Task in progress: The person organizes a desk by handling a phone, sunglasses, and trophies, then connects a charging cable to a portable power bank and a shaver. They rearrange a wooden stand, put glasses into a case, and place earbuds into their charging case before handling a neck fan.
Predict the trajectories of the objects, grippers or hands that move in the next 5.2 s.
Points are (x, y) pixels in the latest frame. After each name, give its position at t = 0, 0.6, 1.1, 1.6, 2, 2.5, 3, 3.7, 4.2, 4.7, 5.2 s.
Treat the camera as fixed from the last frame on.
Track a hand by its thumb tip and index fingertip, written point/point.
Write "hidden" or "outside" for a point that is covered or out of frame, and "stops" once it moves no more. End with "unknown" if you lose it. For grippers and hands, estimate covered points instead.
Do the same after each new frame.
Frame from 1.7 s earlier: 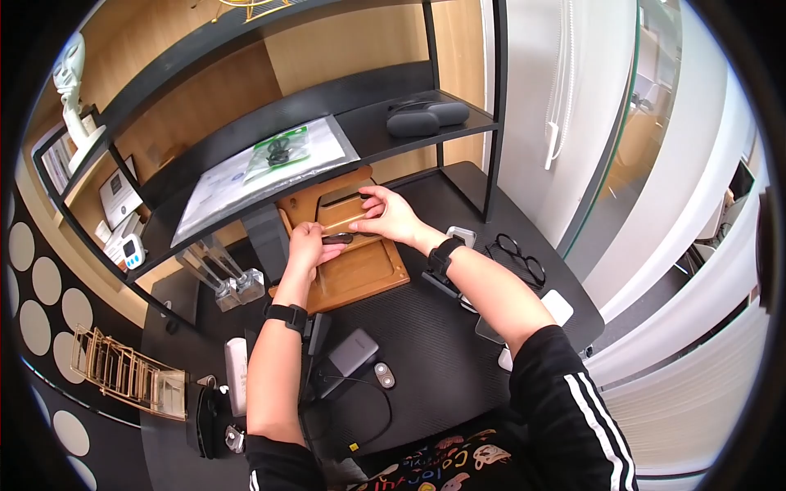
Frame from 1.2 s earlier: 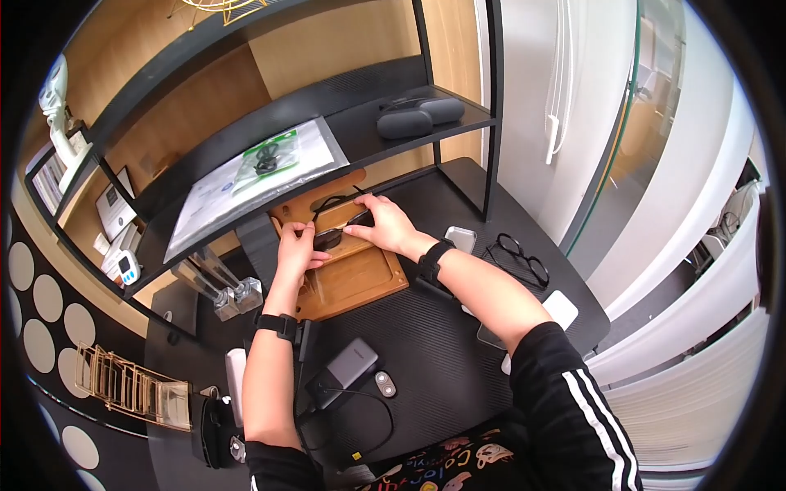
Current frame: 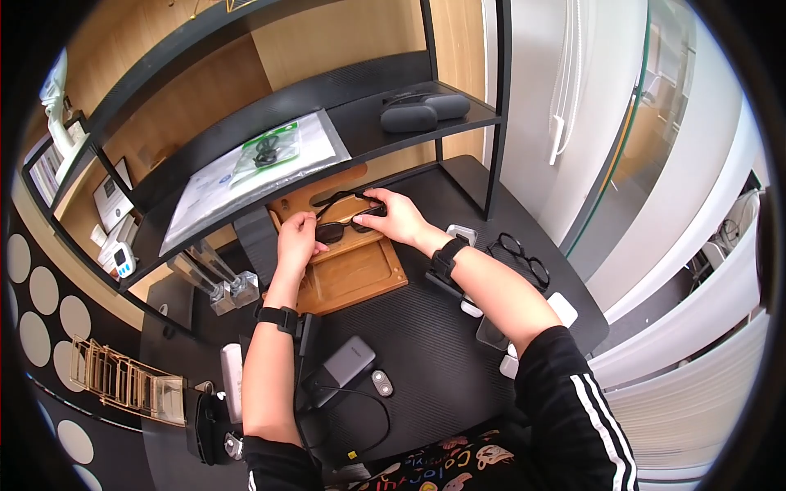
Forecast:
left hand: (312, 211)/(317, 220) (320, 215)/(305, 215) (316, 225)/(297, 216) (323, 236)/(298, 212) (320, 240)/(303, 217) (319, 238)/(294, 213) (320, 241)/(297, 217) (296, 340)/(295, 289) outside/(312, 440) (351, 490)/(346, 454) (312, 431)/(306, 416)
right hand: (357, 219)/(366, 193) (353, 213)/(366, 185) (356, 212)/(358, 190) (367, 203)/(371, 195) (364, 203)/(375, 209) (364, 213)/(378, 213) (364, 207)/(374, 213) (412, 254)/(408, 245) (523, 352)/(519, 326) (380, 389)/(361, 363) (388, 302)/(386, 294)

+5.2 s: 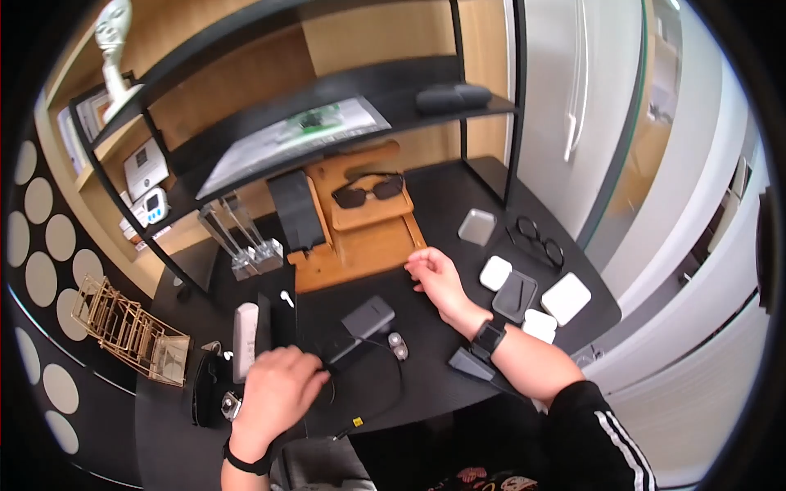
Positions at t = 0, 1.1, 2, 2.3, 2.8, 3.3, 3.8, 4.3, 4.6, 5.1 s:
right hand: (411, 266)/(409, 259) (394, 291)/(394, 273) (395, 292)/(390, 276) (397, 292)/(391, 276) (395, 291)/(390, 277) (396, 292)/(390, 277) (394, 297)/(389, 281) (432, 288)/(426, 264) (570, 297)/(550, 277) (578, 306)/(554, 285)

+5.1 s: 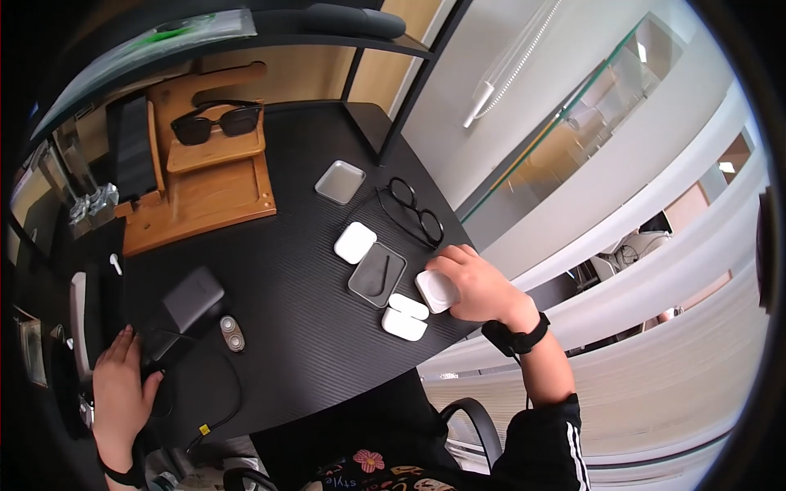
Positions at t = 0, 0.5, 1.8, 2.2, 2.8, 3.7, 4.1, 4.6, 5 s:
white magnetic battery pack: (438, 287) (425, 269) (198, 193) (188, 185) (199, 181) stops
left hand: (149, 379)/(129, 337) (152, 379)/(132, 338) (161, 375)/(133, 336) (159, 375)/(133, 336) (158, 377)/(133, 336) (150, 377)/(131, 338) (152, 377)/(132, 340) (151, 378)/(130, 343) (158, 401)/(130, 342)
right hand: (458, 296)/(431, 269) (515, 262)/(368, 216) (212, 201)/(196, 184) (196, 195)/(187, 174) (212, 241)/(218, 214) (423, 266)/(418, 251) (383, 311)/(375, 278) (378, 314)/(388, 296) (377, 310)/(380, 302)

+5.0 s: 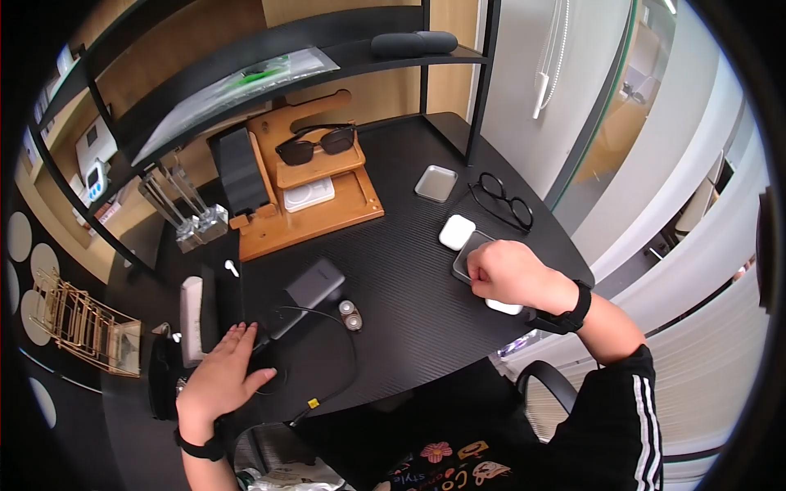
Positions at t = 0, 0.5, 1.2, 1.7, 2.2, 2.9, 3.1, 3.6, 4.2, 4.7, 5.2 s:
metal tin base with black foam insert: (470, 255) (433, 228) (288, 399) (267, 403) (245, 399) (253, 391) (266, 386) (279, 372) stops
teardrop-shaped metal ring tool: (161, 329) (161, 329) (161, 329) (161, 329) (161, 329) (161, 329) (161, 329) (161, 329) (161, 329) (168, 315) (175, 301)
left hand: (271, 374)/(249, 326) (295, 412)/(257, 317) (248, 404)/(294, 393) (213, 406)/(276, 399) (198, 398)/(259, 384) (211, 387)/(259, 375) (215, 388)/(260, 367) (222, 388)/(280, 380) (219, 386)/(265, 368) (229, 383)/(256, 365) (218, 385)/(270, 375)
right hand: (480, 285)/(482, 278) (442, 275)/(450, 265) (313, 448)/(309, 439) (289, 445)/(290, 437) (299, 439)/(279, 435) (313, 436)/(292, 424) (318, 426)/(284, 416) (324, 446)/(296, 444) (143, 320)/(138, 316) (164, 334)/(158, 324) (181, 300)/(181, 291)

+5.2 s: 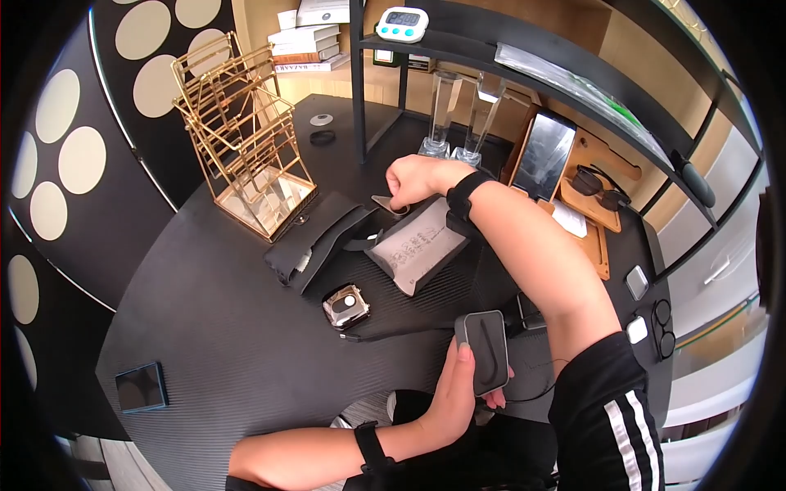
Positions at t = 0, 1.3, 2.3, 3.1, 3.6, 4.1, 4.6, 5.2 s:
metal tin base with black foam insert: (483, 352) (483, 351) (647, 334) (624, 336) (618, 330) (626, 332) (626, 332) (619, 332)
teardrop-shaped metal ring tool: (391, 204) (393, 177) (687, 315) (635, 336) (637, 335) (628, 332) (628, 331) (621, 332)
left hand: (457, 341)/(504, 359) (456, 340)/(504, 357) (638, 306)/(650, 335) (631, 312)/(624, 327) (622, 329)/(617, 321) (623, 348)/(618, 325) (620, 351)/(613, 324) (621, 355)/(614, 322)
right hand: (399, 209)/(403, 200) (387, 175)/(382, 166) (698, 304)/(700, 297) (636, 329)/(637, 315) (635, 330)/(640, 317) (632, 331)/(648, 302) (635, 329)/(646, 304) (624, 344)/(635, 296)

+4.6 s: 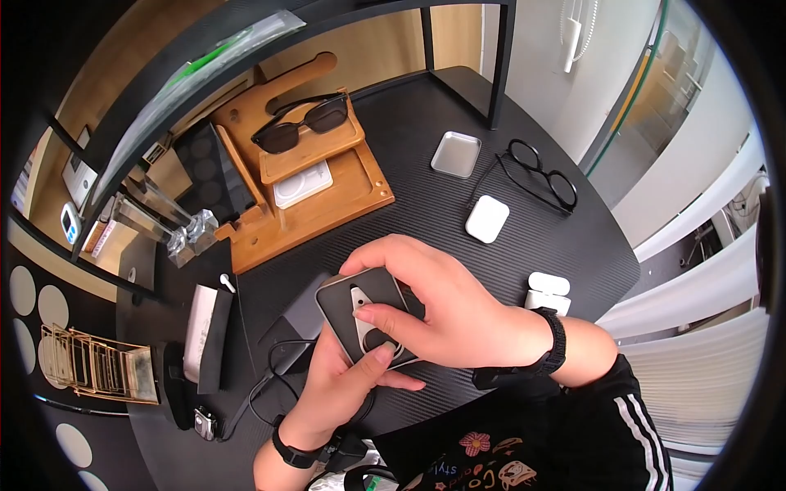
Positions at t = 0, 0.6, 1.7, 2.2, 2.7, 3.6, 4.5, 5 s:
metal tin base with black foam insert: (368, 320) (366, 321) (362, 311) (350, 296) (361, 298) (352, 304) (349, 300) (339, 294)
silver tin lid: (456, 153) (456, 153) (456, 153) (463, 150) (471, 146) (360, 271) (355, 289) (342, 286)
teardrop-shaped metal ring tool: (368, 319) (365, 321) (362, 311) (350, 302) (361, 302) hidden hidden hidden
left hand: (387, 344)/(375, 295) (395, 346)/(376, 290) (348, 322)/(357, 281) (317, 310)/(359, 285) (314, 309)/(383, 293) (317, 305)/(356, 282) (360, 323)/(347, 274) (362, 323)/(349, 282)
right hand: (371, 314)/(355, 270) (390, 327)/(340, 264) (373, 314)/(354, 257) (416, 185)/(415, 150) (448, 174)/(439, 170) (341, 237)/(327, 222) (329, 274)/(330, 269) (350, 311)/(357, 304)

